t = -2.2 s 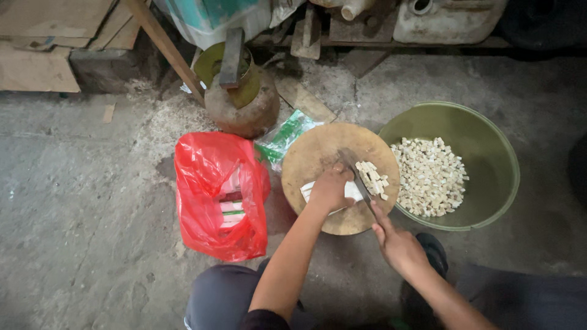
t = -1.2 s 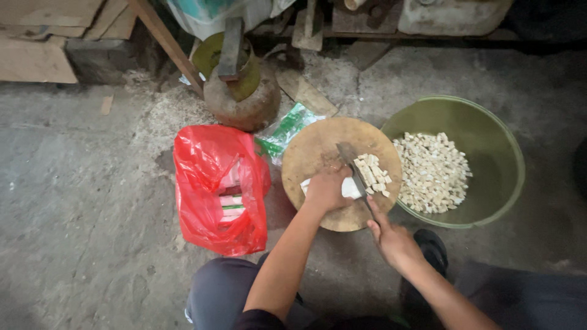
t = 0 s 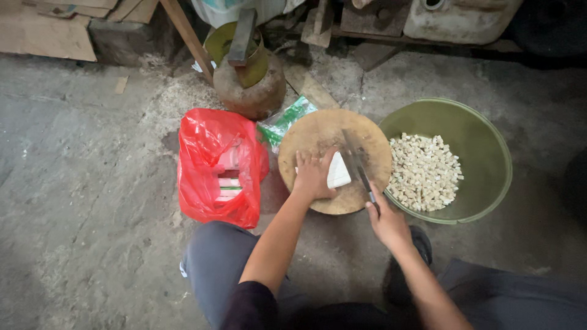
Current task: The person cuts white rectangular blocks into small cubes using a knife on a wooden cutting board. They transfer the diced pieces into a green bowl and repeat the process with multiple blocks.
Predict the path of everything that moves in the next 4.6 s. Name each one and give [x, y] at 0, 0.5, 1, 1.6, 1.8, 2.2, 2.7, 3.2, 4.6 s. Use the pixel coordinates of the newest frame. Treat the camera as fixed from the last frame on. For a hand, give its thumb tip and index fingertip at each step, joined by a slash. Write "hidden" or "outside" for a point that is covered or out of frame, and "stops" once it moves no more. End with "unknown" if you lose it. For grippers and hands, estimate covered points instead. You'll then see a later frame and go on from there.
kitchen knife: [360, 169] [358, 168] [353, 166] [349, 161] [357, 163] [349, 171] [352, 167] [343, 171] [408, 159]
white rectangular block: [330, 171] [342, 173] [337, 176] [336, 172] [335, 174] [333, 180] [337, 177] [333, 181] [333, 174]
batch of diced white cubes: hidden hidden hidden [358, 157] [358, 157] [358, 157] [358, 157] [358, 157] [414, 158]
left hand: [335, 194]/[334, 145] [349, 190]/[345, 159] [346, 188]/[347, 166] [344, 187]/[343, 164] [343, 188]/[342, 165] [344, 190]/[344, 165] [343, 191]/[341, 164] [341, 192]/[340, 167] [340, 189]/[335, 166]
right hand: [370, 205]/[375, 184] [367, 202]/[371, 181] [366, 206]/[368, 184] [362, 196]/[365, 176] [366, 197]/[370, 176] [360, 210]/[363, 186] [362, 201]/[365, 179] [353, 207]/[355, 184] [400, 185]/[410, 168]

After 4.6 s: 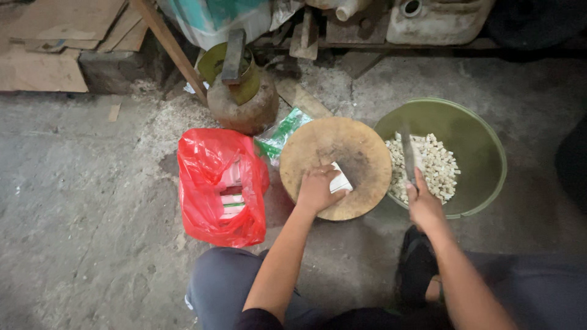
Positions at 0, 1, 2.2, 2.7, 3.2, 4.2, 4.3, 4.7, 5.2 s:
kitchen knife: [409, 159] [340, 171] [339, 178] [341, 176] [335, 181] [337, 178] [332, 181] [358, 215] [344, 197]
left hand: [345, 195]/[338, 172] [339, 195]/[335, 173] [338, 201]/[334, 181] [336, 199]/[330, 180] [339, 199]/[331, 184] [333, 206]/[326, 183] stops
right hand: [404, 186]/[412, 169] [355, 203]/[356, 183] [355, 222]/[355, 197] [356, 210]/[356, 188] [347, 218]/[347, 196] [349, 219]/[351, 196] [346, 220]/[347, 197] [385, 268]/[380, 235] [364, 244]/[364, 215]

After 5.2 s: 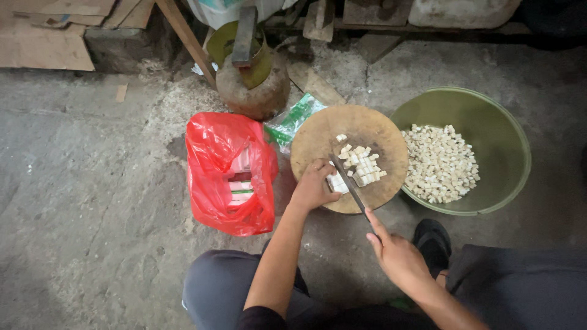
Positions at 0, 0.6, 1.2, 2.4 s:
kitchen knife: [351, 190] [347, 189] [354, 182] [335, 177]
right hand: [370, 239]/[372, 209] [363, 238]/[364, 208] [369, 221]/[370, 194] [356, 226]/[355, 198]

